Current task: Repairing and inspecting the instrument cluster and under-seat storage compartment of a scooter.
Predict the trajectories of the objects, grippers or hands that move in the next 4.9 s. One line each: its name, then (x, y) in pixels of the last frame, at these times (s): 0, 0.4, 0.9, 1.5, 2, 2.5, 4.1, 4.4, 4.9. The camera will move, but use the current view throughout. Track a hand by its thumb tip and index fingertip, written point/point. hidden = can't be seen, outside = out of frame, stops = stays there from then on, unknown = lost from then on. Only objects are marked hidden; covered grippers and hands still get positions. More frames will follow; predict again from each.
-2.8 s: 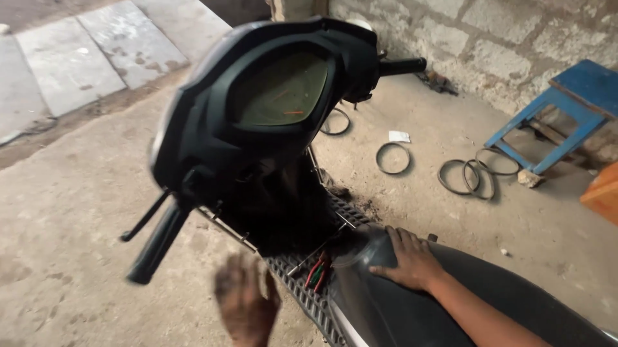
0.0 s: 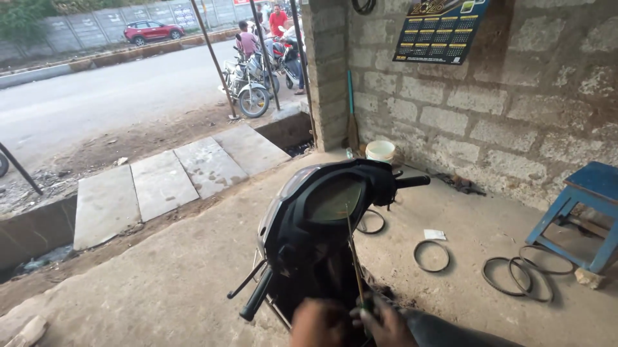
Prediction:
green-handled screwdriver: (358, 273) (329, 266) (332, 264) (326, 264) (322, 261) (327, 253) (333, 254) stops
left hand: (318, 326)/(319, 316) (286, 222)/(272, 210) (282, 230)/(274, 214) (272, 235)/(281, 201) (275, 232)/(273, 208) (278, 231)/(274, 207) (276, 235)/(273, 207) (285, 229)/(280, 204) (277, 229)/(284, 204)
right hand: (363, 311)/(358, 291) (342, 284)/(340, 287) (346, 280)/(346, 276) (338, 263)/(331, 279) (334, 270)/(332, 283) (344, 262)/(339, 278) (352, 256)/(344, 270) (348, 260)/(344, 259) (344, 260)/(345, 266)

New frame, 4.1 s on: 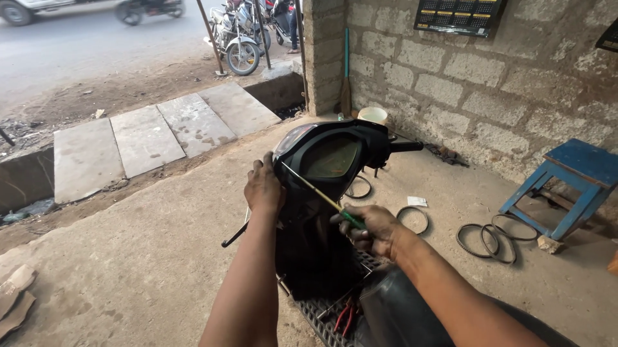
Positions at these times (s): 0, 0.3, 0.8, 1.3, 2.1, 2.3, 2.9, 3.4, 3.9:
green-handled screwdriver: (330, 200) (332, 198) (330, 201) (329, 204) (324, 212) (326, 211) (379, 253) (403, 304) (407, 301)
left hand: (273, 185)/(271, 158) (282, 180)/(278, 156) (275, 179)/(282, 156) (277, 176)/(284, 157) (286, 178)/(283, 156) (285, 178)/(284, 157) (299, 174)/(300, 169) (318, 296)/(319, 292) (327, 340)/(329, 337)
right hand: (347, 205)/(338, 218) (343, 208)/(339, 208) (340, 208)/(339, 214) (324, 198)/(327, 208) (313, 210)/(321, 209) (311, 202)/(317, 208) (365, 254)/(374, 250) (389, 291)/(393, 293) (392, 292)/(399, 299)

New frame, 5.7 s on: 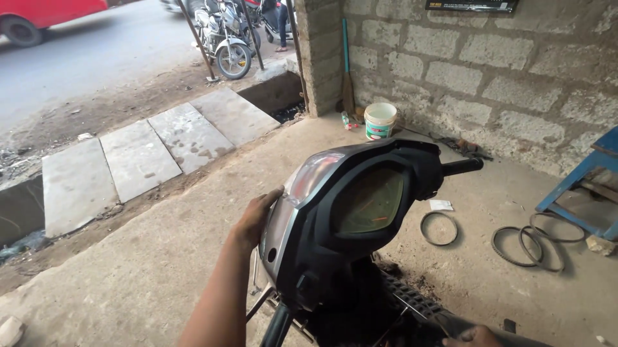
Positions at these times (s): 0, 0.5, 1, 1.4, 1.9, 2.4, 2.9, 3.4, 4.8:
green-handled screwdriver: (446, 332) outside outside outside (362, 341) (320, 314) (317, 311) (316, 309) (311, 305)
scooter handlebar with instrument cluster: (359, 214) (359, 214) (365, 226) (376, 225) (383, 230) (371, 228) (368, 224) (367, 224) (363, 221)
left hand: (280, 191)/(284, 200) (270, 197)/(271, 207) (292, 283)/(260, 281) (306, 272)/(259, 253) (299, 255)/(265, 218) (293, 246)/(267, 211) (295, 248)/(270, 210) (293, 247)/(266, 209) (293, 242)/(268, 207)
right hand: (446, 341)/outside (447, 339)/outside (448, 329)/(447, 345) outside outside/(362, 334) (321, 329)/(318, 311) (315, 321)/(315, 305) (315, 318)/(315, 305) (310, 318)/(312, 306)

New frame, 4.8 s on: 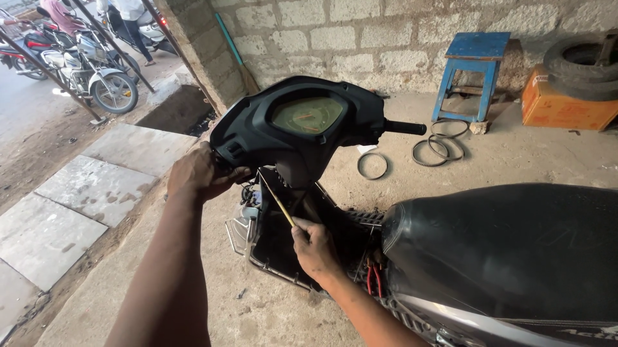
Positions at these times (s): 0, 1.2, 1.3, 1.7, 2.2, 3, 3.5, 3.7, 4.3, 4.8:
left hand: (252, 175)/(217, 160) (242, 159)/(211, 161) stops

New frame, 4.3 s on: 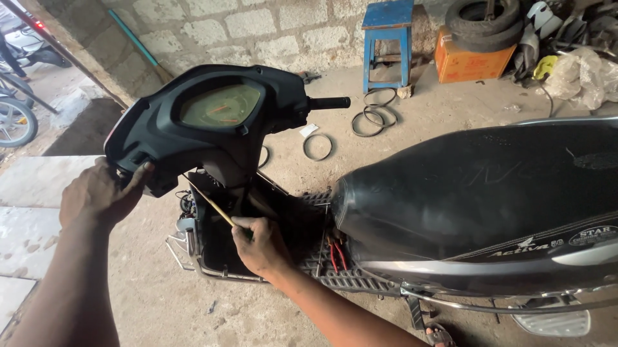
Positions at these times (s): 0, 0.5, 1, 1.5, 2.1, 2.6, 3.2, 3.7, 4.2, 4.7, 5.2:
green-handled screwdriver: (226, 217) (227, 219) (227, 218) (227, 212) (228, 213) (227, 208) (228, 215) (240, 219) (234, 229) (232, 230) (238, 233)
left hand: (154, 169)/(120, 180) (155, 170)/(119, 181) (155, 169)/(121, 176) (160, 169)/(121, 178) (167, 163)/(127, 179) (161, 165)/(120, 177) (210, 200)/(213, 206) (210, 198)/(210, 192) (204, 194)/(203, 187) (194, 190)/(198, 191) (197, 191)/(198, 189)
right hand: (234, 227)/(236, 225) (234, 228)/(235, 225) (233, 227)/(229, 234) (232, 226)/(232, 217) (236, 222)/(233, 229) (232, 228)/(240, 220) (235, 230)/(241, 235) (232, 211)/(232, 221) (229, 225)/(229, 232) (226, 226)/(229, 231) (226, 234)/(236, 230)

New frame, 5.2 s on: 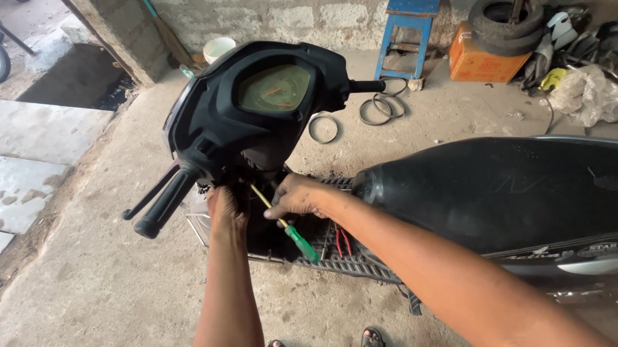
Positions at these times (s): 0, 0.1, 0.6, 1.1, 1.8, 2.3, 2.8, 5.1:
left hand: (233, 169)/(231, 166) (252, 178)/(248, 172) (307, 252)/(306, 254) (303, 291)/(303, 288) outside outside outside outside
right hand: (267, 217)/(274, 213) (286, 230)/(293, 218) outside unknown

